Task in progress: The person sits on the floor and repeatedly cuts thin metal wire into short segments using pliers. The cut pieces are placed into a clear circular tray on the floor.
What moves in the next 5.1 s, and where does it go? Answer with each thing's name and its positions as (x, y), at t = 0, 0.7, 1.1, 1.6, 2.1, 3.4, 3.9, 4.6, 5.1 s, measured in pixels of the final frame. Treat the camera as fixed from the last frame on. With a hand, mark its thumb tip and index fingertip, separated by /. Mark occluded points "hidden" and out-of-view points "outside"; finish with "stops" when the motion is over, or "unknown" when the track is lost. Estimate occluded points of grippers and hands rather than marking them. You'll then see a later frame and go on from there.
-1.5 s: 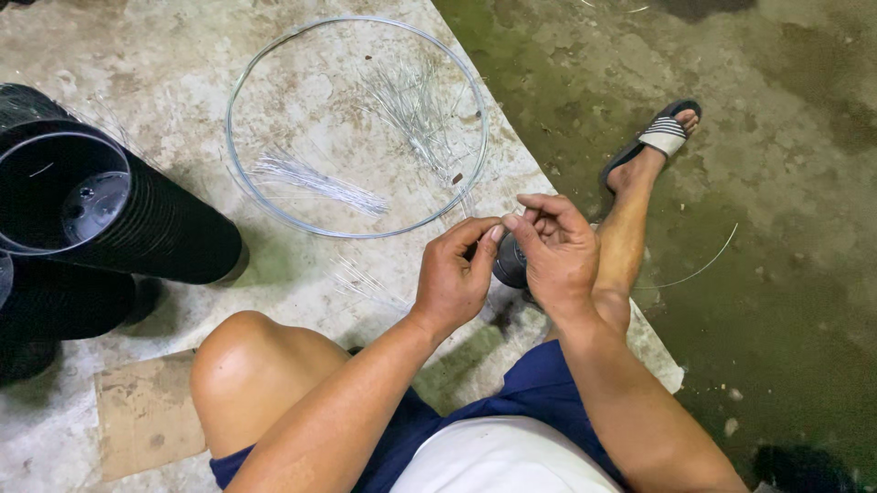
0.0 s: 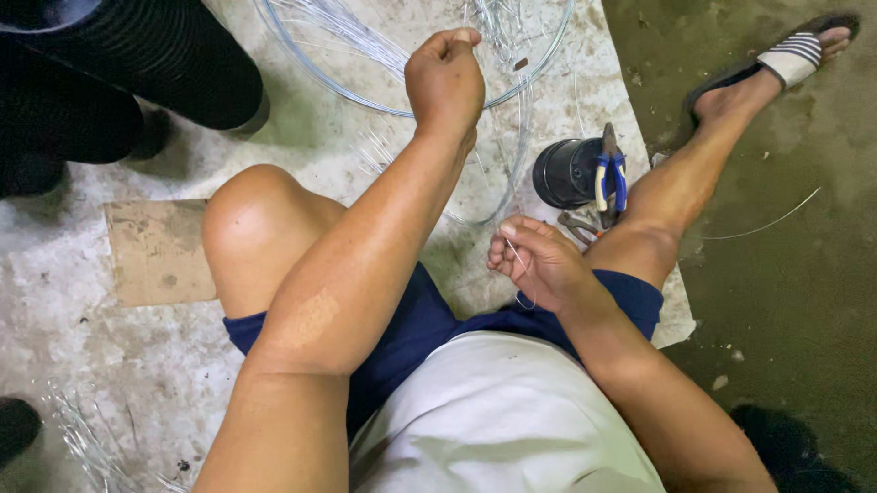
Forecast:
thin silver wire piece: (519, 267) (526, 266) (568, 198) (584, 212) (584, 207) (592, 204) (593, 199) (602, 202) (604, 206)
left hand: (463, 35)/(477, 36) (464, 17)/(465, 44) (514, 37)/(488, 16) (583, 226)/(583, 224) (584, 203)/(584, 202) (590, 221)/(580, 217) (589, 209)/(573, 226) (594, 228)/(570, 235) (593, 221)/(581, 225)
right hand: (512, 230)/(506, 238) (528, 246)/(523, 257) (569, 226)/(562, 231) (586, 234)/(584, 234) (602, 223)/(588, 219) (589, 222)/(583, 224) (605, 227)/(613, 215) (607, 237)/(602, 235) (615, 234)/(610, 216)

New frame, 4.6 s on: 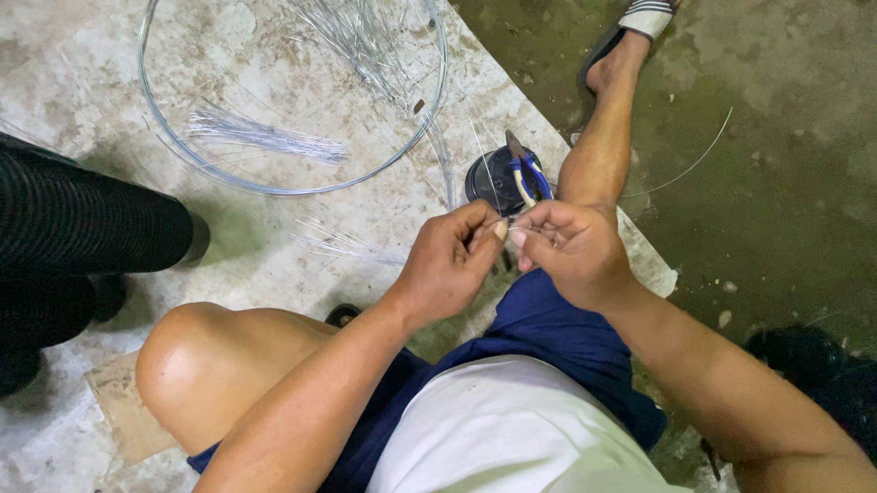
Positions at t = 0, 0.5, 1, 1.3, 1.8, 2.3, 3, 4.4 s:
thin silver wire piece: (497, 208) (496, 213) (497, 205) (494, 218) (495, 224) (519, 220) (516, 194) (199, 45)
left hand: (499, 235)/(481, 249) (490, 231)/(483, 239) (493, 234)/(484, 239) (493, 234)/(486, 254) (483, 238)/(479, 202) (502, 232)/(504, 221) (503, 214)/(507, 219) (230, 95)/(244, 86)
right hand: (517, 238)/(513, 237) (516, 235)/(506, 219) (512, 233)/(507, 237) (506, 241)/(511, 237) (512, 238)/(508, 227) (538, 214)/(542, 224) (534, 174)/(557, 181) (409, 180)/(410, 180)

